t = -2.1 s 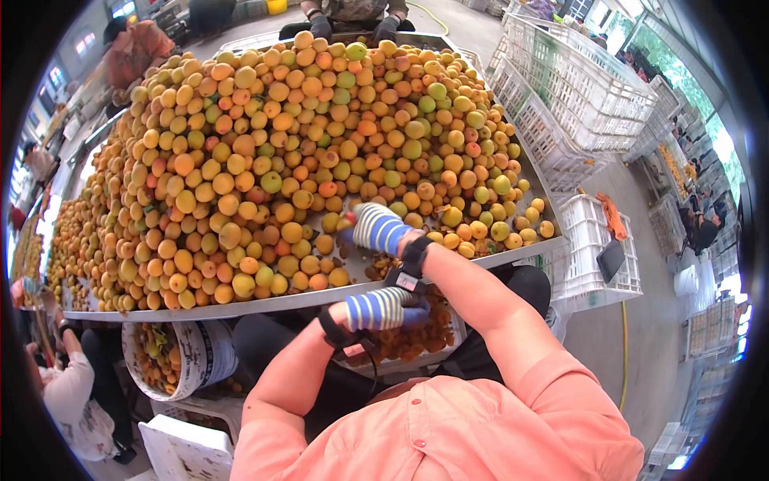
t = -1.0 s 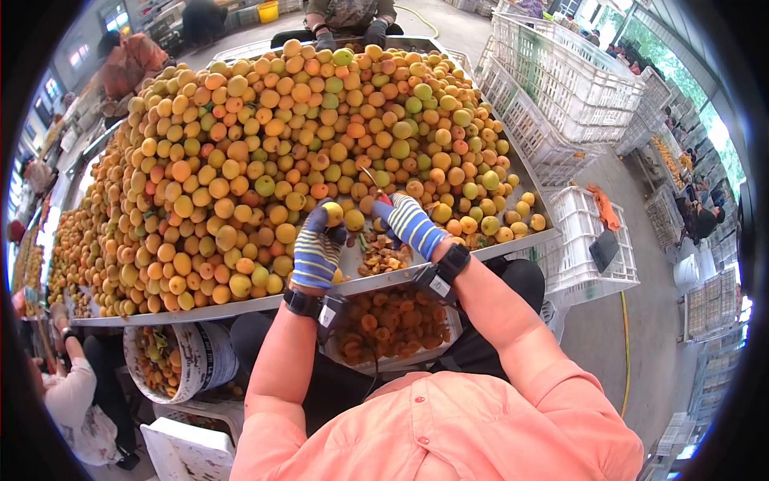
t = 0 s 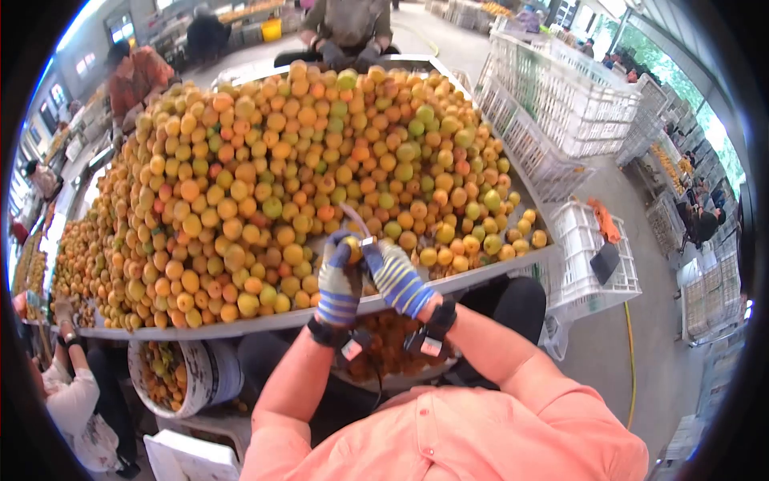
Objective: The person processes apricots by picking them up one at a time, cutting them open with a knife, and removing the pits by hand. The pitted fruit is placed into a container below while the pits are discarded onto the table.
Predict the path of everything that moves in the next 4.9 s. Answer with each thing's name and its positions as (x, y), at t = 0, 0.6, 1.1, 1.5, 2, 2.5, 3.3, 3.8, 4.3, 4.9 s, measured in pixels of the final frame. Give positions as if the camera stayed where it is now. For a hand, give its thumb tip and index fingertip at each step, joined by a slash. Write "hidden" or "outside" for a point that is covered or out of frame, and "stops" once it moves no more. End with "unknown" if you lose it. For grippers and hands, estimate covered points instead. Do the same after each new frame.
curved knife with red handle: (367, 236) (364, 230) (355, 215) (361, 247) (368, 256) (371, 254) (376, 254) (370, 260) (377, 263) (382, 269)
yellow apricot: (352, 249) (346, 240) (339, 235) (342, 240) (352, 249) (356, 245) (358, 245) (352, 246) (361, 251) (364, 255)
left hand: (343, 244)/(348, 233) (349, 239)/(343, 229) (331, 236)/(335, 219) (328, 240)/(341, 224) (344, 249)/(349, 230) (357, 245)/(358, 224) (337, 236)/(364, 234) (358, 243)/(354, 230) (370, 248)/(357, 226) (374, 258)/(357, 231)
right hand: (363, 247)/(364, 253) (367, 233)/(366, 259) (370, 217)/(364, 249) (362, 260)/(364, 265) (366, 268)/(377, 272) (372, 268)/(382, 270) (374, 266)/(385, 266) (371, 270)/(380, 272) (374, 279)/(378, 282) (386, 273)/(393, 301)

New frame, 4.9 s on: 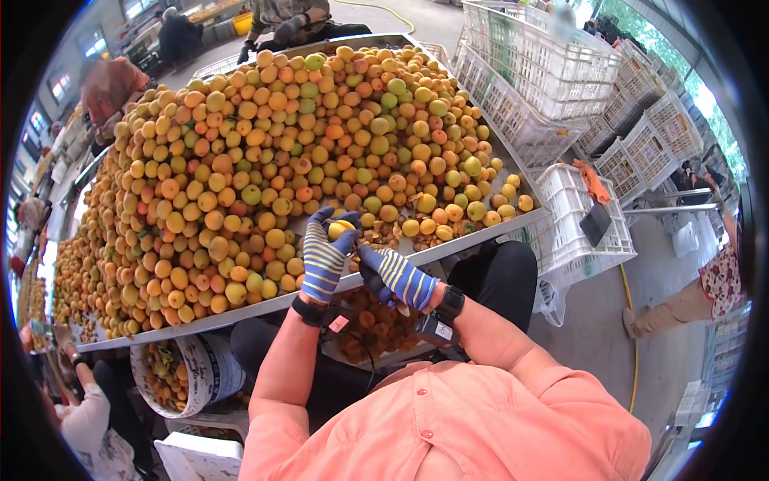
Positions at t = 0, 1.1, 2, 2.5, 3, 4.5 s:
curved knife with red handle: (358, 242) (342, 225) (355, 215) (362, 210) (375, 164) (358, 223)
yellow apricot: (341, 230) hidden hidden (327, 236) (349, 251) (359, 258)
left hand: (351, 232)/(332, 207) (335, 225)/(341, 226) (327, 227)/(325, 215) (304, 221)/(327, 221) (322, 221)/(357, 240) (335, 226)/(371, 234)
right hand: (362, 245)/(372, 273) (355, 222)/(351, 233) (365, 207)/(355, 224) (345, 214)/(352, 224) (358, 168)/(361, 193) (351, 237)/(358, 228)

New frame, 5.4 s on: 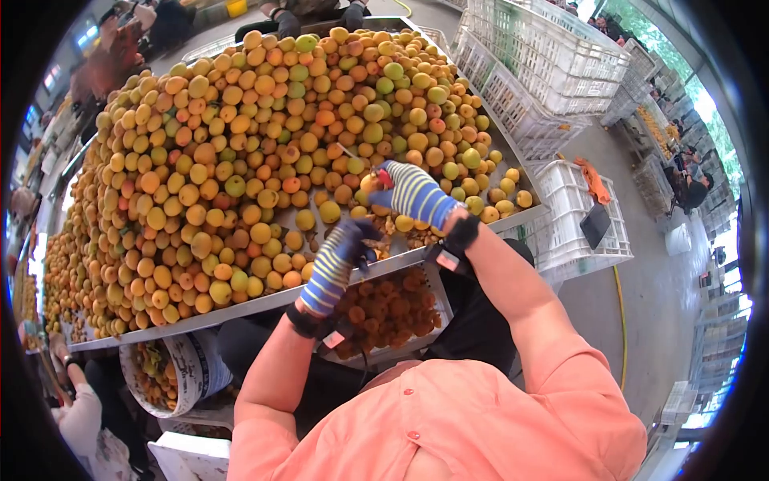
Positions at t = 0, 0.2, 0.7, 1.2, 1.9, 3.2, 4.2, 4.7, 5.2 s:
curved knife with red handle: (374, 172) (347, 210) (343, 219) (351, 217) (352, 228) (348, 240) (349, 231) (355, 234) (340, 231)
orange apricot: (371, 184) (347, 223) (333, 231) (332, 231) (340, 238) (327, 227) (330, 220) (335, 223) (328, 218)
left hand: (361, 227)/(372, 224) (329, 222)/(349, 212) (313, 221)/(335, 215) (312, 220)/(340, 218) (337, 229)/(345, 226) (308, 215)/(332, 215) (322, 219)/(344, 212) (315, 212)/(351, 209) (319, 215)/(342, 214)
right hand: (371, 199)/(378, 177) (350, 235)/(355, 211) (349, 233)/(346, 237) (355, 229)/(350, 231) (352, 240)/(364, 238) (349, 255)/(362, 254) (354, 246)/(365, 241) (357, 249)/(369, 243) (347, 246)/(353, 232)

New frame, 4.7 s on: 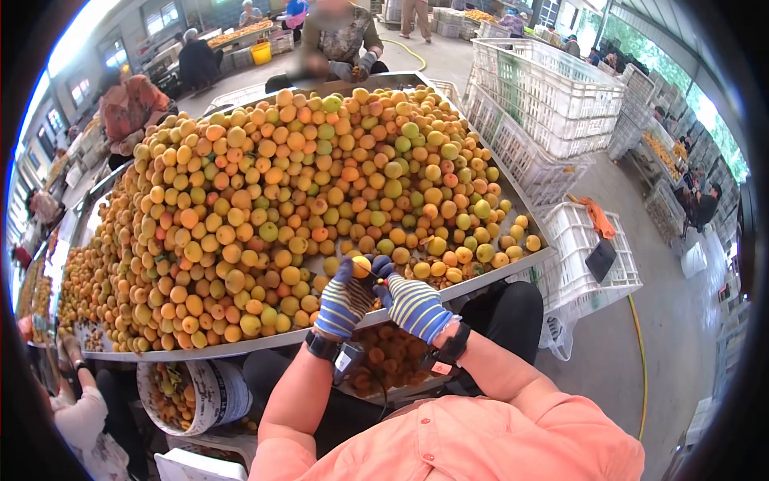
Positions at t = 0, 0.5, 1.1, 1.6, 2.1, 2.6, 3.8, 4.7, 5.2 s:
curved knife with red handle: (377, 278) (364, 274) (389, 271) (379, 254) (395, 253) (380, 250) (397, 219) (493, 215) (512, 234)
orange apricot: (361, 267) (354, 263) (338, 261) (348, 270) (358, 280) (368, 289) hidden (402, 333) hidden
left hand: (344, 258)/(374, 256) (347, 260)/(366, 260) (338, 259)/(345, 261) (378, 277)/(369, 256) (379, 279)/(380, 267) (366, 270)/(374, 266) (363, 273)/(378, 278) (408, 333)/(415, 331) (407, 335)/(399, 316)
right hand: (379, 291)/(389, 285) (370, 288)/(376, 276) (385, 280)/(383, 290) (374, 273)/(382, 274) (385, 270)/(386, 263) (370, 265)/(383, 262) (382, 221)/(376, 235) (483, 210)/(477, 230) (504, 229)/(501, 247)

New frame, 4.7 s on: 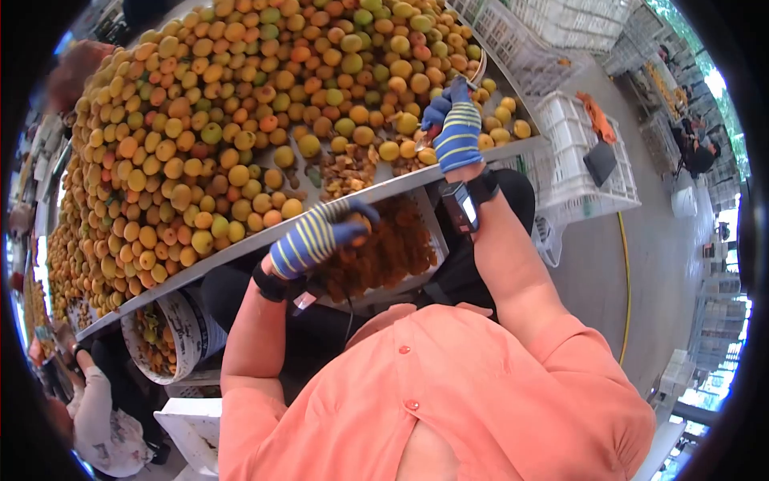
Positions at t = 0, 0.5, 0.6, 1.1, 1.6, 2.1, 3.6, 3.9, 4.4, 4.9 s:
curved knife with red handle: (473, 82) (499, 112) (499, 112) (484, 106) (406, 90) (403, 100) (375, 110) (378, 107) (371, 115) (374, 124)
yellow-orange apricot: hidden hidden hidden hidden hidden hidden (355, 126) (359, 118) (345, 112) (357, 115)
left hand: (366, 229)/(376, 225) (378, 230)/(367, 208) (379, 231)/(368, 214) (380, 228)/(368, 215) (389, 221)/(393, 205) (247, 175)/(234, 160) (353, 119)/(353, 116) (355, 111)/(359, 109) (326, 104)/(340, 101) (338, 102)/(356, 99)
right hand: (460, 75)/(453, 99) (489, 104)/(485, 126) (490, 106)/(486, 126) (474, 104)/(474, 127) (407, 94)/(403, 113) (405, 102)/(401, 126) (378, 121)/(365, 130) (382, 107)/(390, 133) (381, 126)/(375, 141) (377, 137)/(380, 140)

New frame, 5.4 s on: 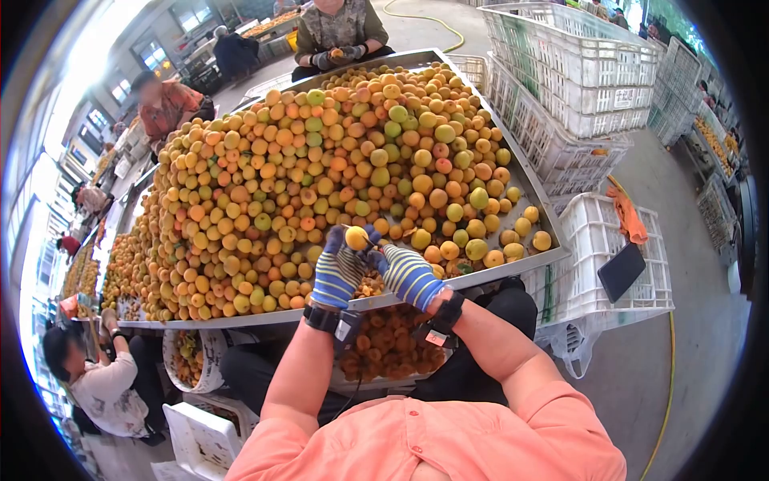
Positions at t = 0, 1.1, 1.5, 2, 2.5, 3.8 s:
curved knife with red handle: (375, 245) (369, 252) (380, 239) (378, 244) (378, 246) (443, 201)
yellow-orange apricot: (357, 238) (358, 245) (341, 245) (377, 255) (377, 261) (394, 268)
left hand: (344, 230)/(363, 226) (356, 243)/(360, 234) (335, 239)/(348, 232) (371, 253)/(383, 238) (364, 258)/(382, 253) (371, 242)/(401, 260)
right hand: (374, 258)/(381, 252) (370, 256)/(374, 282) (378, 254)/(387, 258) (372, 271)/(372, 255) (368, 272)/(376, 254) (420, 198)/(420, 219)

